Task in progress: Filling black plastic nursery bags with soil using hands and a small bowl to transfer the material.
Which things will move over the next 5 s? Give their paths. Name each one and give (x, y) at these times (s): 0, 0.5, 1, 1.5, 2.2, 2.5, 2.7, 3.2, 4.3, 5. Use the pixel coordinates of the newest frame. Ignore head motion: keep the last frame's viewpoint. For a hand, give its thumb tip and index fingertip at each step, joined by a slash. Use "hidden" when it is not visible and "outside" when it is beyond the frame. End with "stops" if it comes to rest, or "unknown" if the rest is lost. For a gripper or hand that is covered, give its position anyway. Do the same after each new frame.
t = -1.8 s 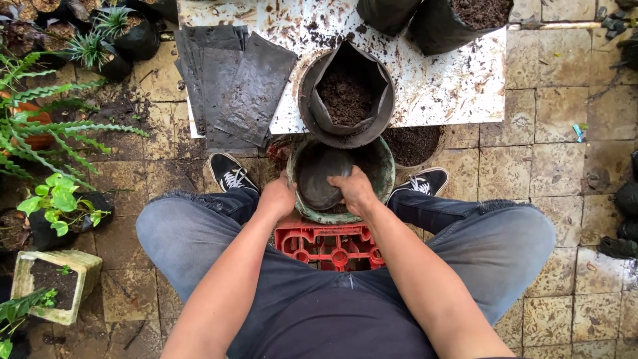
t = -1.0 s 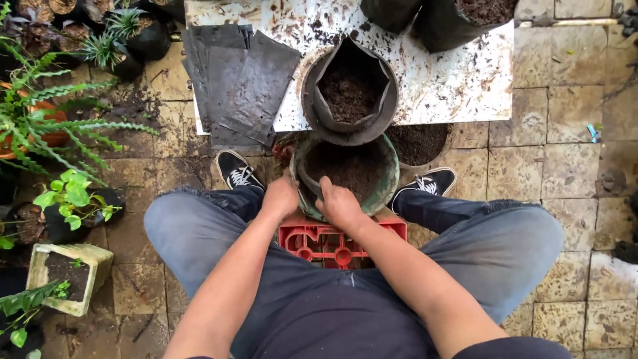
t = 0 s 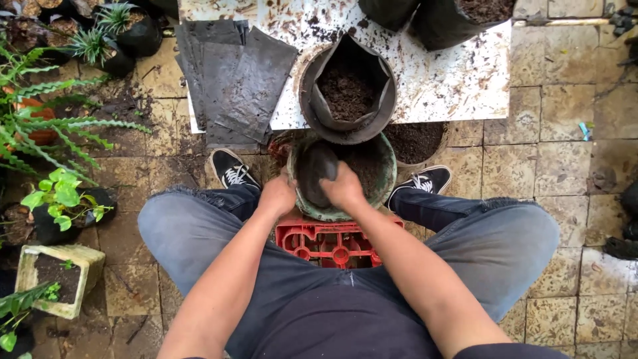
shallow dark round bowl: (318, 175) (296, 173) (304, 175) (321, 176) (313, 161) (310, 161) (309, 156) (301, 160) (311, 163) (311, 172)
right hand: (323, 182)/(332, 171) (307, 188)/(306, 179) (319, 191)/(314, 180) (332, 196)/(337, 185) (315, 165)/(328, 159) (307, 168)/(332, 152) (311, 169)/(325, 148) (316, 162)/(309, 147) (317, 180)/(324, 162) (328, 183)/(324, 173)

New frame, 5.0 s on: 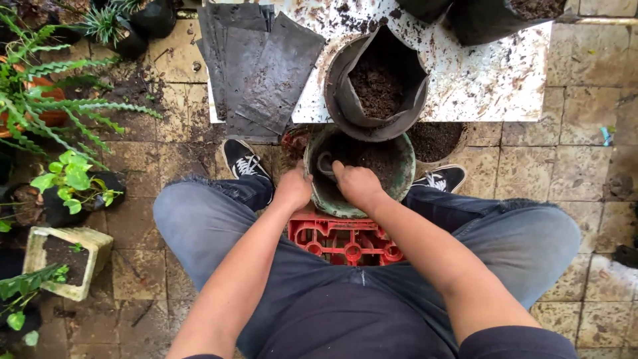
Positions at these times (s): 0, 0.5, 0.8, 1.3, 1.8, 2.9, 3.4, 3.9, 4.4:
shallow dark round bowl: (326, 167) (333, 168) (323, 175) (344, 174) (354, 175) (381, 158) (381, 171) (412, 171) (422, 184)
left hand: (311, 172)/(303, 168) (310, 172)/(301, 165) (311, 174)/(302, 167) (313, 172)/(301, 162) (314, 176)/(303, 166) (366, 186)/(343, 168) (365, 189)/(352, 170) (372, 173)/(361, 170) (371, 185)/(364, 174)
right hand: (343, 179)/(340, 168) (337, 176)/(350, 168) (340, 185)/(334, 177) (357, 190)/(364, 172) (357, 196)/(374, 155) (399, 175)/(392, 158) (393, 175)/(396, 166) (425, 180)/(431, 169) (438, 192)/(443, 183)

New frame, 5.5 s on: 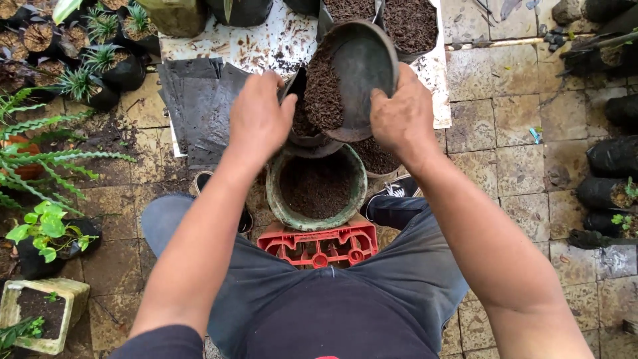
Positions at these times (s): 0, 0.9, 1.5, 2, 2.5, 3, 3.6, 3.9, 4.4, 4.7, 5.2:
shallow dark round bowl: (352, 82) (319, 77) (317, 70) (396, 105) (368, 191) (364, 191) (361, 192) (350, 168) (318, 174) (304, 187) (320, 170)
open black plastic nursery bag: (297, 108) (300, 106) (299, 106) (306, 99) (314, 101) (312, 99) (308, 102) (303, 101) stops
left hand: (294, 96)/(281, 89) (293, 70)/(278, 81) (293, 78)/(284, 79) (324, 142)/(318, 118) (311, 117)/(307, 124) (336, 107)/(328, 110) (333, 140)/(311, 125) (315, 188)/(314, 185) (266, 127)/(265, 139) (274, 136)/(284, 144) (295, 179)/(294, 184)
right hand: (379, 89)/(375, 73) (353, 92)/(347, 80) (347, 95)/(342, 78) (412, 125)/(429, 113) (386, 203)/(391, 199) (380, 201)/(386, 192) (376, 200)/(382, 194) (363, 195)/(363, 180) (335, 182)/(332, 179) (314, 196)/(308, 186) (335, 182)/(329, 171)

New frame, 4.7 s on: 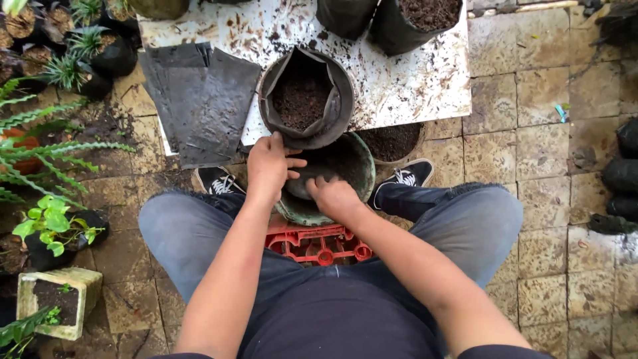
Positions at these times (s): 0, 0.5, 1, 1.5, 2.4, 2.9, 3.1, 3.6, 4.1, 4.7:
shallow dark round bowl: (309, 182) (326, 163) (334, 173) (345, 176) (390, 174) (358, 80) (331, 78) (305, 45) (298, 37) (303, 47)
left hand: (273, 135)/(285, 142) (299, 176)/(298, 180) (318, 204)/(303, 192) (316, 181)/(305, 177) (317, 179)/(321, 175) (288, 105)/(275, 100) (275, 75)/(263, 95) (279, 66)/(265, 87) (280, 70)/(273, 77) (260, 81)/(259, 95)
right hand: (319, 191)/(314, 181) (342, 176)/(335, 163) (343, 192)/(345, 178) (361, 183)/(366, 169) (405, 181)/(412, 168) (395, 105)/(383, 68) (356, 87)/(362, 82) (343, 89)/(329, 76) (323, 88)/(323, 68) (341, 82)/(329, 69)

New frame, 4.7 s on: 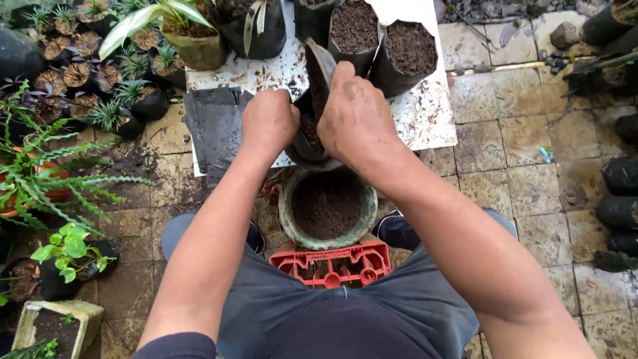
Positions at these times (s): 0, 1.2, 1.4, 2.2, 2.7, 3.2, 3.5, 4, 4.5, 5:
shallow dark round bowl: (320, 78) (374, 203) (338, 211) (321, 205) stops
open black plastic nursery bag: (307, 125) (320, 123) (319, 124) stops
left hand: (282, 111)/(281, 121) (342, 145)/(323, 139) (351, 154)/(315, 140) (352, 132)/(317, 134) (358, 151)/(329, 128) (348, 164)/(327, 151) (344, 159)/(327, 160) (347, 157)/(331, 148) (347, 136)/(332, 143) (334, 120)/(330, 130)
right hand: (348, 102)/(339, 94) (403, 207)/(394, 197) (359, 211)/(353, 211) (337, 198)/(335, 198) (336, 199)/(332, 197) (337, 200)/(333, 198) (334, 198)/(333, 199) (335, 199)/(333, 198) stops

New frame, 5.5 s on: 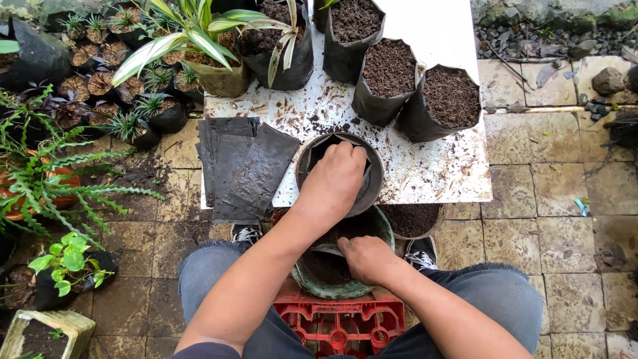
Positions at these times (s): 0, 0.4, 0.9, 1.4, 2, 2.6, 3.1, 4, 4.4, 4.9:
left hand: (349, 169)/(355, 165) (355, 166)/(350, 173) (397, 194)/(343, 158) (375, 211)/(350, 166) (372, 202)/(353, 185) (364, 205)/(349, 209) (363, 212)/(344, 207) (371, 203)/(346, 199) (377, 180)/(358, 187) (340, 184)/(336, 192)

